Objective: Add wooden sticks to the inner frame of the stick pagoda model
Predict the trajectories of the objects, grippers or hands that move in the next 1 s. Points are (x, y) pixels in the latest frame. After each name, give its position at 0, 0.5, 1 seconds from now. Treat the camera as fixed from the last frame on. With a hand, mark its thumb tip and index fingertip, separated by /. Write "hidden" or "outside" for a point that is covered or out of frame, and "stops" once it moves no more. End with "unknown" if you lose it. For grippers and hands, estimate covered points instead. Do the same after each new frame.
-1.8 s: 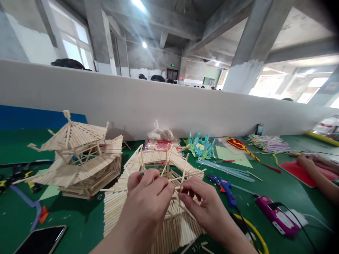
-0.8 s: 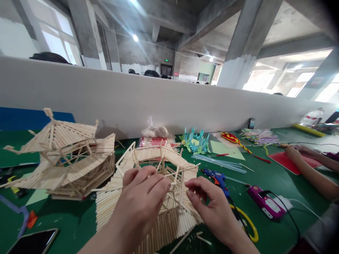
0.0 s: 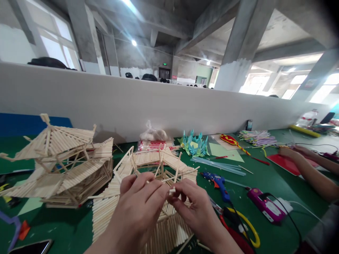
right hand: (172, 198)/(168, 198) (184, 202)/(180, 186) (233, 203)/(229, 209)

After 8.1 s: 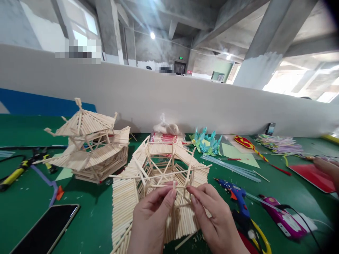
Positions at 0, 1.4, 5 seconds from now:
red and yellow scissors: (246, 230) (246, 230) (237, 223)
wooden stick: (174, 201) (174, 205) outside
left hand: (177, 191)/(173, 186) (176, 190)/(173, 187) outside
right hand: (195, 201)/(184, 193) (191, 203)/(182, 196) (244, 226)/(246, 221)

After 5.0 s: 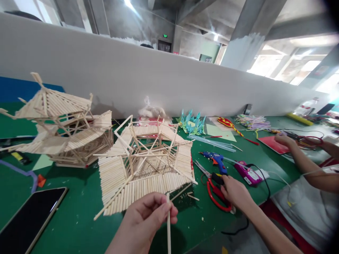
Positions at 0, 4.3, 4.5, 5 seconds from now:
red and yellow scissors: (215, 183) (200, 219) (201, 221) (203, 225)
wooden stick: (169, 224) (179, 207) (183, 212) (181, 213)
left hand: (175, 201)/(170, 208) (170, 212)/(185, 210) (178, 215)/(190, 223) (183, 218)/(191, 223)
right hand: (219, 184)/(221, 181) (202, 234)/(197, 216) (205, 242)/(199, 208) (205, 249)/(201, 217)

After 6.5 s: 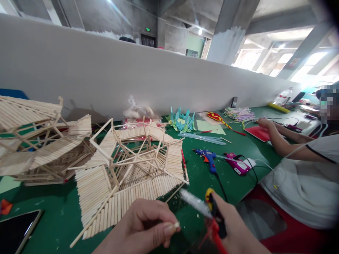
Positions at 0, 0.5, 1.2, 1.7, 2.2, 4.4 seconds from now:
red and yellow scissors: (211, 213) (204, 176) (209, 180) stops
wooden stick: (176, 226) (154, 216) (154, 192) (142, 171) (131, 165) (133, 161)
left hand: (177, 223)/(177, 244) (166, 199)/(167, 203) (139, 208)/(155, 199) unknown
right hand: (203, 229)/(203, 213) (206, 181)/(207, 171) (160, 195)/(156, 200) (161, 170)/(159, 176) (163, 162)/(163, 156) (153, 159)/(150, 158)

